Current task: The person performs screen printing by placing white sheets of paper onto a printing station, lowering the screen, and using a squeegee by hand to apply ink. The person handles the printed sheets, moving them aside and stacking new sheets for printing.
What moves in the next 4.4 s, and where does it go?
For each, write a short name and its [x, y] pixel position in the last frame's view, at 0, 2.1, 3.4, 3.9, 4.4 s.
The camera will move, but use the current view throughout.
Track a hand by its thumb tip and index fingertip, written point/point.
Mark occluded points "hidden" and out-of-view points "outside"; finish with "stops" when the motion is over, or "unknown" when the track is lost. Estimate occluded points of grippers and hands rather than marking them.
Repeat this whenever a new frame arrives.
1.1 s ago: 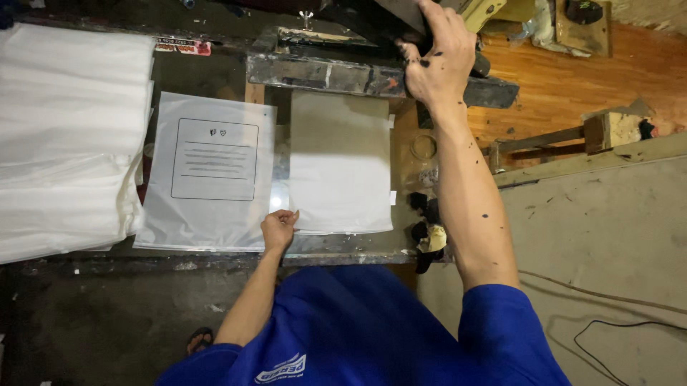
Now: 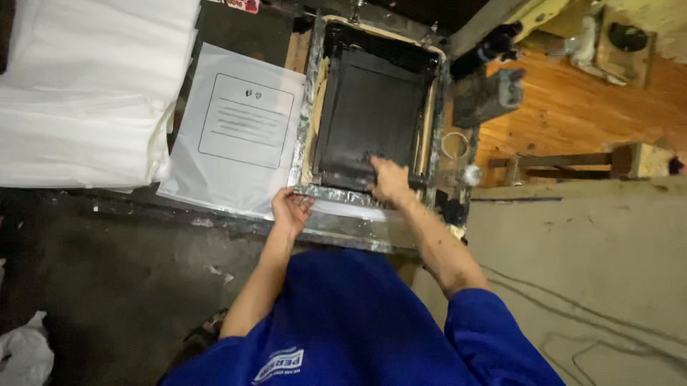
metal screen printing frame: [370, 113] hidden outside outside outside
black squeegee: [363, 177] hidden outside outside outside
translucent white sheet: [349, 211] [356, 130] [378, 125] stops
left hand: [293, 186]/[296, 192] [327, 178]/[324, 173] [359, 173]/[334, 162] unknown

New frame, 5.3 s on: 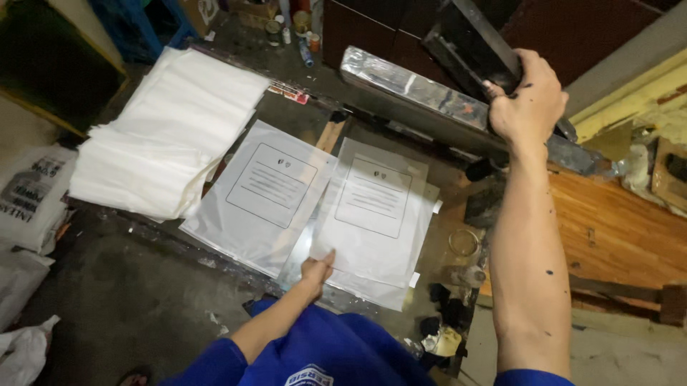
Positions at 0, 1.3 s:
translucent white sheet: [370, 212] [354, 213]
left hand: [335, 249]/[329, 249] [301, 235]/[300, 248]

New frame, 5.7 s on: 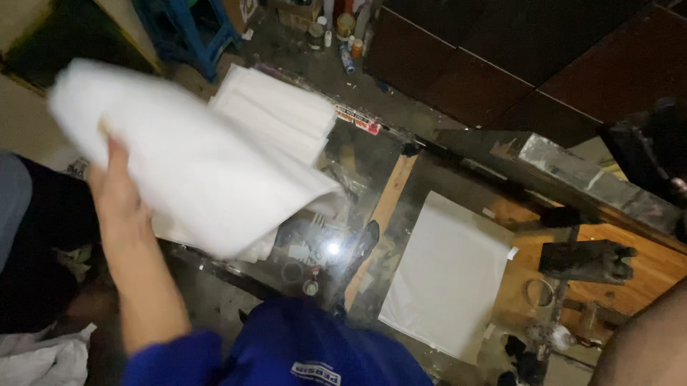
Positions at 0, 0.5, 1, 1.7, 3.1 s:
metal screen printing frame: hidden hidden [572, 180] [607, 196] [595, 178]
black squeegee: hidden hidden [667, 147] [680, 153] [661, 160]
bundle of white sheets: [199, 155] [247, 215] [353, 161] [382, 316] [458, 281]
left hand: [117, 132]/[127, 133] [200, 236]/[188, 241] [299, 215]/[284, 219] [396, 306]/[383, 278] [432, 319]/[419, 330]

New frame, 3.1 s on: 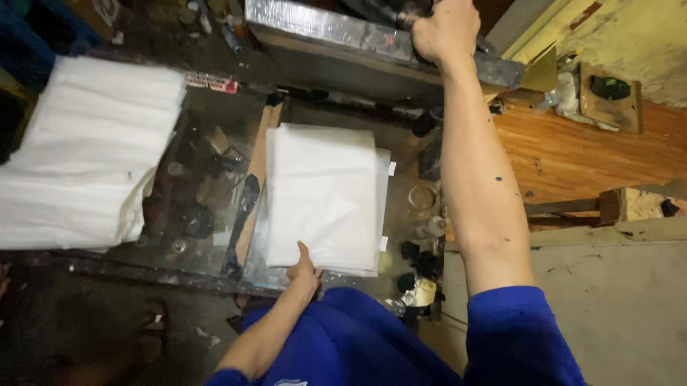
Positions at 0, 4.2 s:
black squeegee: [397, 11] [397, 30]
bundle of white sheets: [322, 198] [337, 203]
left hand: [301, 238]/[301, 255] [302, 229]/[262, 227]
right hand: [404, 13]/[422, 1] [401, 28]/[428, 13]

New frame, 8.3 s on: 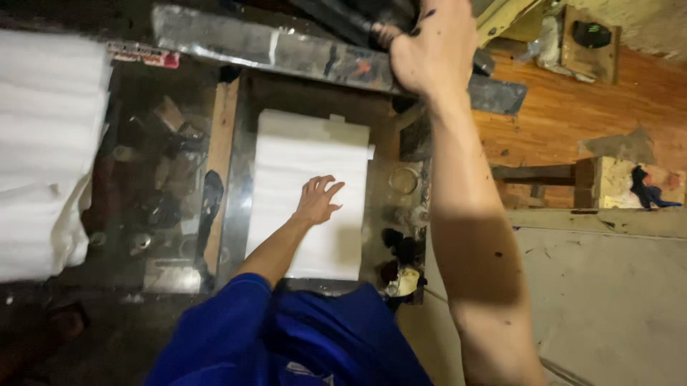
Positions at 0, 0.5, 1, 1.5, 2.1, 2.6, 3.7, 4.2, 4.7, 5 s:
metal screen printing frame: [327, 59] [326, 54] [307, 119] [296, 157] [306, 156] [291, 170] [295, 137] [336, 29] [311, 115] [296, 163]
black squeegee: [370, 19] [371, 12] [332, 130] [311, 193] [311, 149] [298, 222] [329, 138] [402, 7] [347, 128] [319, 189]
translucent white sheet: hidden hidden hidden hidden hidden hidden [289, 229] [309, 189] [208, 198] [115, 214]
left hand: [339, 204]/[342, 182] [321, 204]/[314, 177] [264, 257]/[248, 242] [254, 255]/[235, 237] [255, 261]/[246, 246] [246, 264]/[224, 259] [261, 213]/[248, 192] [269, 235]/[263, 226] [135, 225]/[133, 206] [210, 246]/[198, 228]

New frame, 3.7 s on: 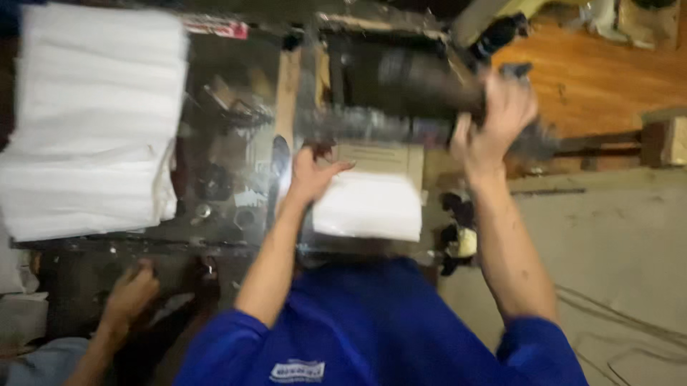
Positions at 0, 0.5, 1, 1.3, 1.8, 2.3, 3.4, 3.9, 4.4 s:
metal screen printing frame: [392, 91] outside [417, 64] [401, 112] [369, 127] [369, 119] [374, 112] [432, 8] hidden
black squeegee: [440, 84] outside [454, 76] [420, 138] [376, 64] [369, 180] [371, 182] outside hidden
translucent white sheet: [368, 188] [378, 155] [286, 161] [214, 170] [214, 170] hidden hidden hidden hidden
translucent white sheet: hidden hidden hidden hidden hidden hidden hidden [379, 150] [264, 150]
left hand: [342, 172]/[330, 152] [341, 198]/[334, 189] [225, 183]/[223, 166] [294, 204]/[281, 187] [325, 211]/[303, 206] [318, 215]/[295, 208] [322, 201]/[304, 201] [338, 180]/[332, 181] [188, 163]/[183, 152]
right hand: [465, 120]/[479, 85] outside unknown

